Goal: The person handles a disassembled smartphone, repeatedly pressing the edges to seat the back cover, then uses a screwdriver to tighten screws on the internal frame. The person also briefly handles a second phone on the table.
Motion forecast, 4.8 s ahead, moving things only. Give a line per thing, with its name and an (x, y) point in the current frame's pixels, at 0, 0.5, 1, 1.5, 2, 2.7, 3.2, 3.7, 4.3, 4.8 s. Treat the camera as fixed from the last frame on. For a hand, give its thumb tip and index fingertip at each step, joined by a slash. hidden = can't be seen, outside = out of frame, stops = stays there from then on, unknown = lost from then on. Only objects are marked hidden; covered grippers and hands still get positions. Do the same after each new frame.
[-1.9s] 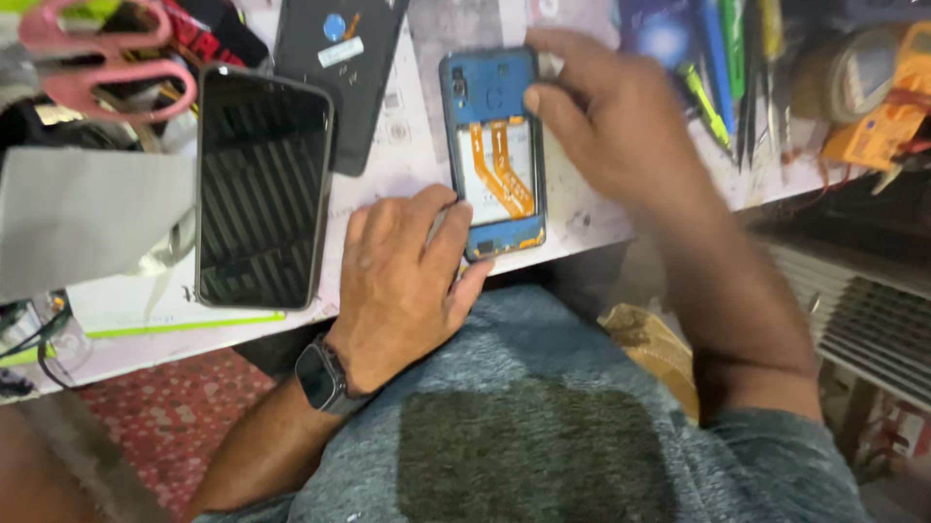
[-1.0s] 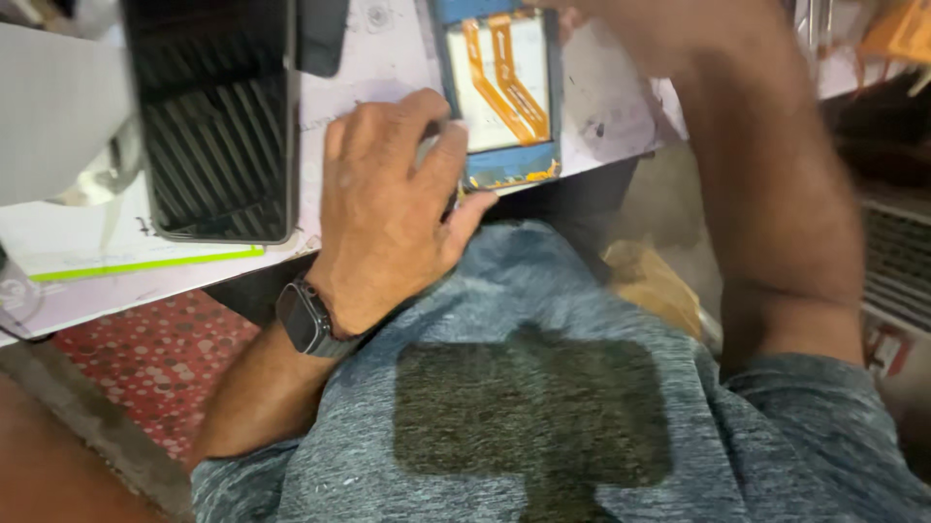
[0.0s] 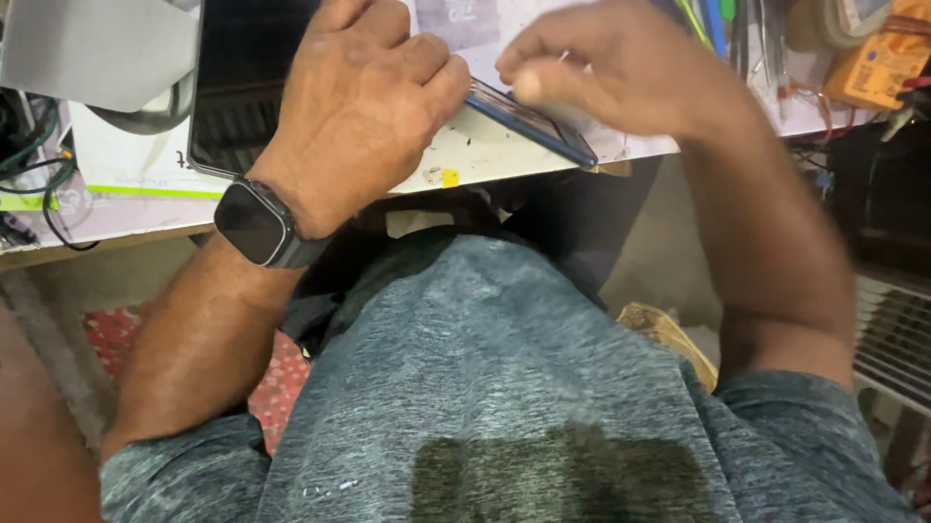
blue smartphone with back cover removed: (492, 105) (500, 102) (499, 101) (501, 101) (500, 103) (494, 99) (493, 101) (494, 101) (500, 106) (514, 106)
left hand: (434, 92)/(427, 94) (459, 99)/(456, 75) (459, 106)/(454, 82) (467, 111)/(462, 83) (474, 115)/(467, 86) (461, 103)/(455, 69) (455, 107)/(459, 72) (474, 108)/(472, 71) (475, 130)/(478, 72) (486, 113)/(490, 87)
right hand: (517, 96)/(510, 69) (533, 119)/(546, 91) (525, 116)/(545, 90) (520, 115)/(535, 84) (511, 117)/(528, 83) (521, 117)/(538, 83) (522, 118)/(537, 87) (516, 116)/(531, 86) (514, 118)/(532, 94) (523, 124)/(541, 88)

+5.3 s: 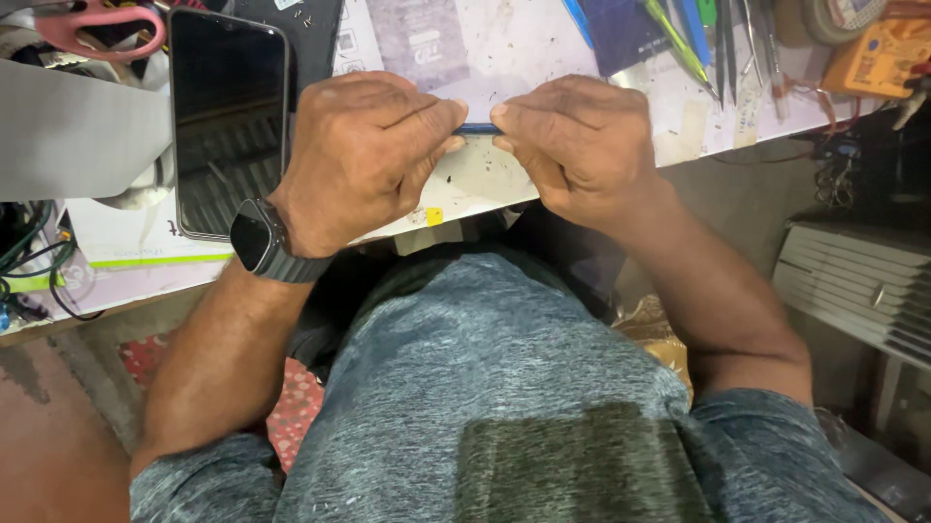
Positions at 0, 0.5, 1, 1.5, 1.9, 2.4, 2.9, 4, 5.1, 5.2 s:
blue smartphone with back cover removed: (477, 129) (463, 126) (499, 120) (496, 121) (497, 125) (514, 86) (519, 110) (484, 107) (482, 119) (491, 121)
left hand: (465, 143)/(455, 114) (443, 140)/(439, 105) (434, 135)/(428, 111) (427, 132)/(428, 100) (432, 135)/(434, 105) (415, 97)/(419, 64) (518, 126)/(522, 77) (478, 123)/(481, 89) (456, 125)/(453, 108) (457, 127)/(454, 110)
right hand: (489, 135)/(493, 112) (488, 136)/(501, 113) (549, 131)/(555, 94) (547, 134)/(560, 103) (551, 135)/(562, 111) (599, 108)/(618, 79) (534, 141)/(558, 99) (521, 136)/(545, 83) (501, 138)/(520, 108) (524, 131)/(540, 104)

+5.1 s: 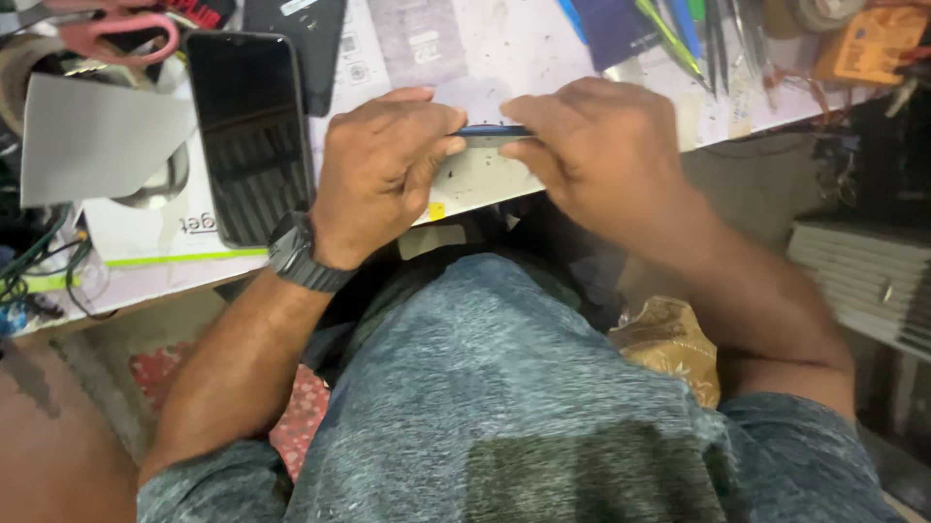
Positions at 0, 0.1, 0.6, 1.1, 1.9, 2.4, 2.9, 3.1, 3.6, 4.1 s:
blue smartphone with back cover removed: (487, 132) (497, 134) (502, 133) (534, 124) (529, 122) (566, 102) (552, 105) (550, 108) (524, 133) (519, 155)
left hand: (462, 139)/(459, 123) (463, 141)/(460, 125) (471, 136)/(465, 118) (513, 129)/(519, 117) (502, 125)/(507, 108) (547, 128)/(553, 70) (530, 119)/(532, 83) (533, 123)/(530, 86) (492, 102)/(483, 62) (507, 175)/(500, 131)
right hand: (507, 150)/(525, 121) (529, 143)/(544, 116) (544, 146)/(556, 117) (550, 133)/(555, 111) (573, 131)/(584, 109) (577, 127)/(600, 86) (547, 122)/(576, 81) (540, 124)/(574, 82) (558, 132)/(561, 105) (543, 151)/(546, 133)

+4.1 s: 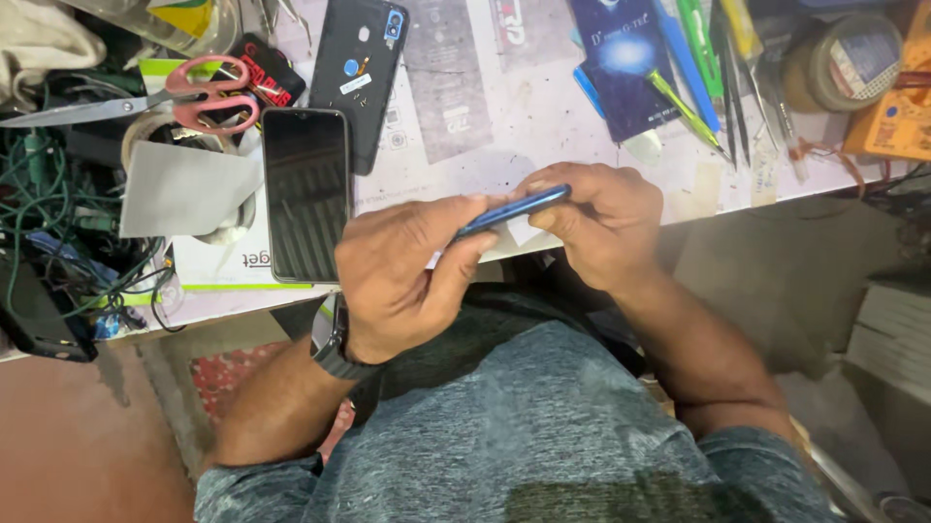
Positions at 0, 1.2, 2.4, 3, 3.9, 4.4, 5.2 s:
blue smartphone with back cover removed: (506, 214) (465, 200) (476, 231) (468, 238) (483, 224) (488, 223) (476, 219)
left hand: (488, 234)/(477, 201) (460, 210)/(459, 182) (413, 209)/(426, 187) (396, 203)/(413, 178) (419, 223)/(437, 199) (433, 228)/(438, 187) (419, 226)/(419, 196)
right hand: (535, 207)/(538, 191) (479, 213)/(491, 184) (519, 262)/(512, 239) (505, 267)/(500, 242) (542, 255)/(535, 222) (537, 254)/(535, 217) (524, 233)/(526, 205)

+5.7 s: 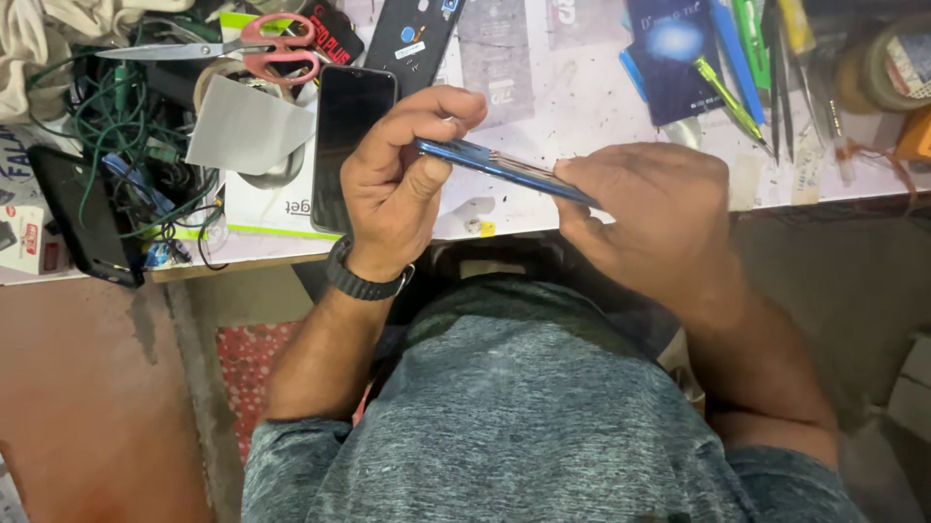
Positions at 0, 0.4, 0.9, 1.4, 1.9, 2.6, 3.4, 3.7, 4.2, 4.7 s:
blue smartphone with back cover removed: (509, 171) (507, 165) (507, 171) (520, 173) (540, 185) (534, 185) (534, 191) (532, 187) (533, 158) (538, 132)
left hand: (446, 169)/(450, 130) (478, 174)/(480, 145) (490, 181)/(495, 150) (488, 171)/(495, 148) (502, 187)/(487, 101) (516, 197)/(491, 92) (527, 198)/(500, 95) (519, 197)/(502, 94) (552, 206)/(517, 117) (522, 170)/(521, 128)
right hand: (559, 192)/(571, 167) (544, 196)/(560, 153) (529, 182)/(544, 155) (535, 186)/(551, 160) (569, 147)/(552, 143) (570, 145)/(553, 160) (557, 150)/(532, 167) (560, 148)/(536, 169) (567, 133)/(536, 150) (569, 133)/(547, 120)

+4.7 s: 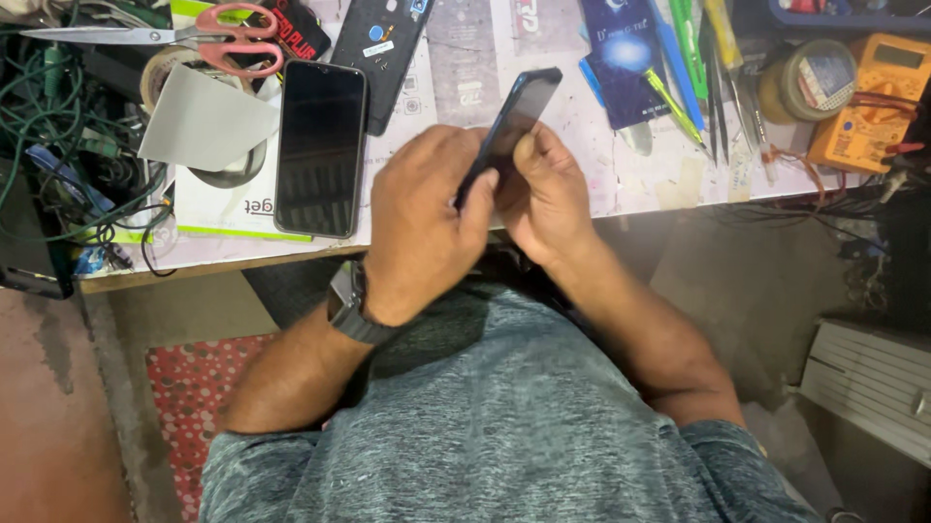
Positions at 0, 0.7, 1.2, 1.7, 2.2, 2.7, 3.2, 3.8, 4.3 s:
blue smartphone with back cover removed: (505, 141) (520, 149) (526, 154) (527, 155) (526, 155) (512, 137) (509, 123) (475, 117) (463, 90)
left hand: (492, 175)/(492, 134) (506, 161)/(503, 149) (501, 164)/(514, 140) (502, 168)/(516, 140) (506, 160)/(511, 142) (505, 152)/(495, 108) (480, 137)/(485, 104) (413, 89)/(434, 68) (380, 62)/(403, 44)
right hand: (532, 144)/(511, 133) (520, 156)/(529, 131) (522, 161)/(532, 141) (522, 163)/(534, 144) (538, 154)/(541, 138) (548, 141)/(561, 123) (523, 133)/(542, 108) (507, 140)/(524, 118) (531, 165)/(531, 146)

